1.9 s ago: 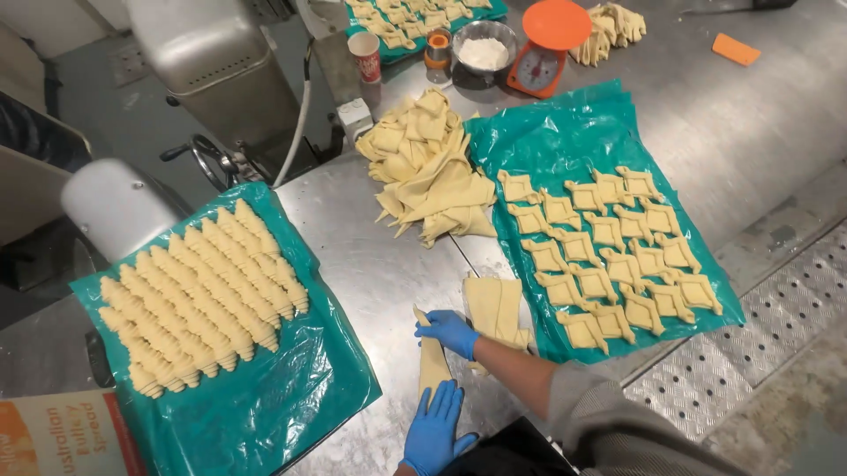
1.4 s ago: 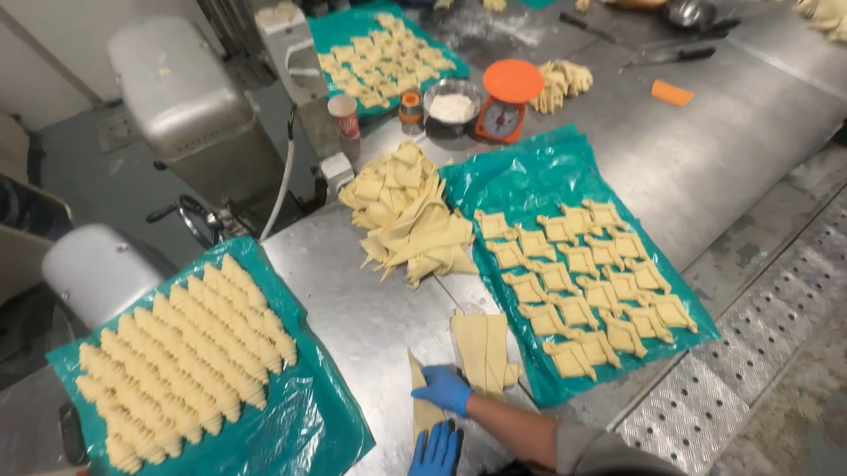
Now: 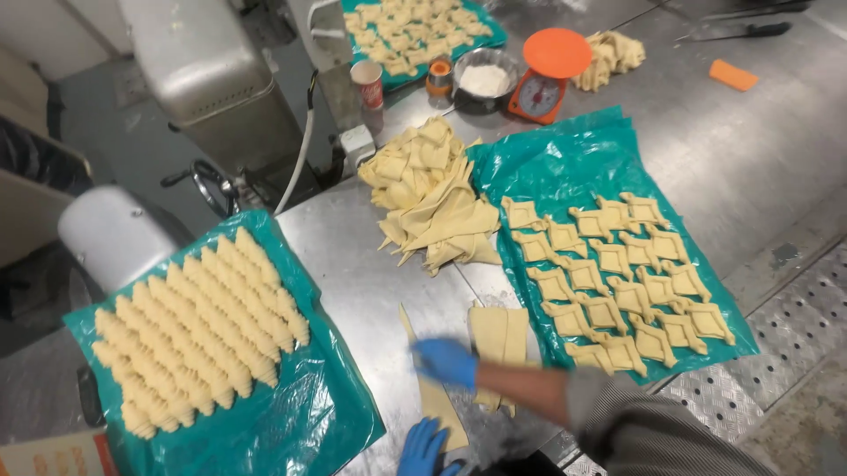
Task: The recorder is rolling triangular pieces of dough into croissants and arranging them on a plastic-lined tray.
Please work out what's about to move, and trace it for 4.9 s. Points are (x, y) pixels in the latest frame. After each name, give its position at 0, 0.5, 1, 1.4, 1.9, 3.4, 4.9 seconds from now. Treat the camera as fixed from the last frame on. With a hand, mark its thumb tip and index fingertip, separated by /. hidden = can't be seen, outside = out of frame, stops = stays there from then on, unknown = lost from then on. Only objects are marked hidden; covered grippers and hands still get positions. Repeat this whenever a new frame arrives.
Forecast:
croissant dough piece: (434, 395) (437, 381) (439, 367) (451, 364) (455, 367) (461, 386) (472, 419)
left hand: (458, 462)/(446, 426) (444, 444)/(441, 431) (457, 447)/(449, 417) (468, 449)/(462, 414) (479, 445)/(470, 413) (470, 450)/(474, 428) (444, 426)/(456, 418)
right hand: (412, 366)/(411, 346) (465, 440)/(460, 424) (473, 456)/(458, 423) (482, 447)/(471, 409) (495, 449)/(481, 412) (498, 432)/(485, 421) (481, 394)/(460, 388)

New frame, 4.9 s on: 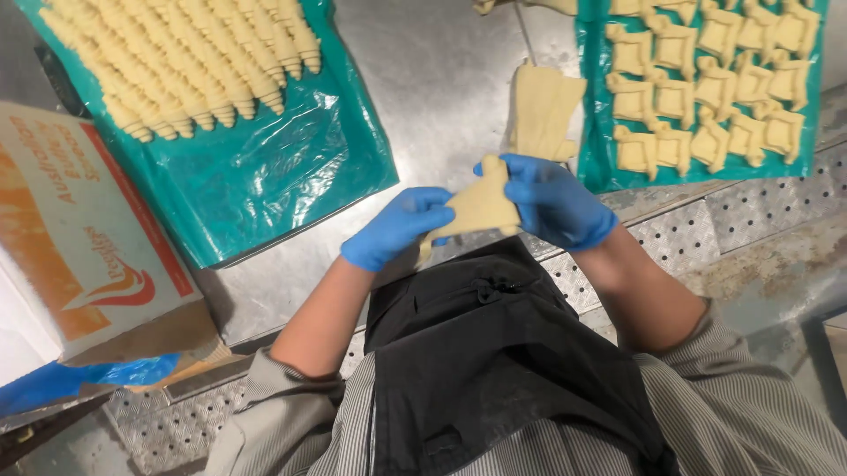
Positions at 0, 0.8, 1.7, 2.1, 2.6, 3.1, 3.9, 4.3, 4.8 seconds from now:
croissant dough piece: (482, 206) (611, 281) (648, 279) (704, 287) (700, 273) (679, 262) (630, 254) (513, 236) (370, 108)
left hand: (447, 203)/(458, 199) (549, 262)/(548, 251) (569, 263)/(570, 248) (595, 254)/(596, 240) (606, 246)/(607, 233) (603, 246)/(602, 233) (586, 248)/(579, 229) (492, 240)/(488, 207) (291, 138)/(266, 111)
right hand: (511, 186)/(481, 171) (634, 284)/(593, 242) (664, 284)/(620, 247) (712, 289)/(659, 241) (717, 281)/(659, 234) (697, 267)/(646, 226) (659, 254)/(605, 222) (521, 216)/(489, 202) (373, 101)/(367, 91)

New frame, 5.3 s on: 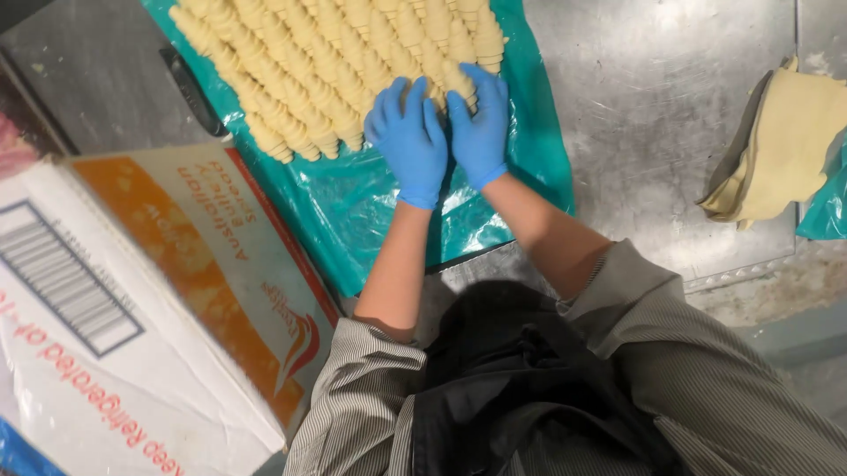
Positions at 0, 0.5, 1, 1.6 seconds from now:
croissant dough piece: (457, 85) (473, 62) (473, 62) hidden
left hand: (431, 105)/(421, 78) (443, 105)/(434, 66) (688, 228)/(688, 190) (744, 133)/(778, 116)
right hand: (450, 97)/(461, 66) (467, 121)/(473, 91) (706, 178)/(727, 140) (814, 261)/(813, 245)

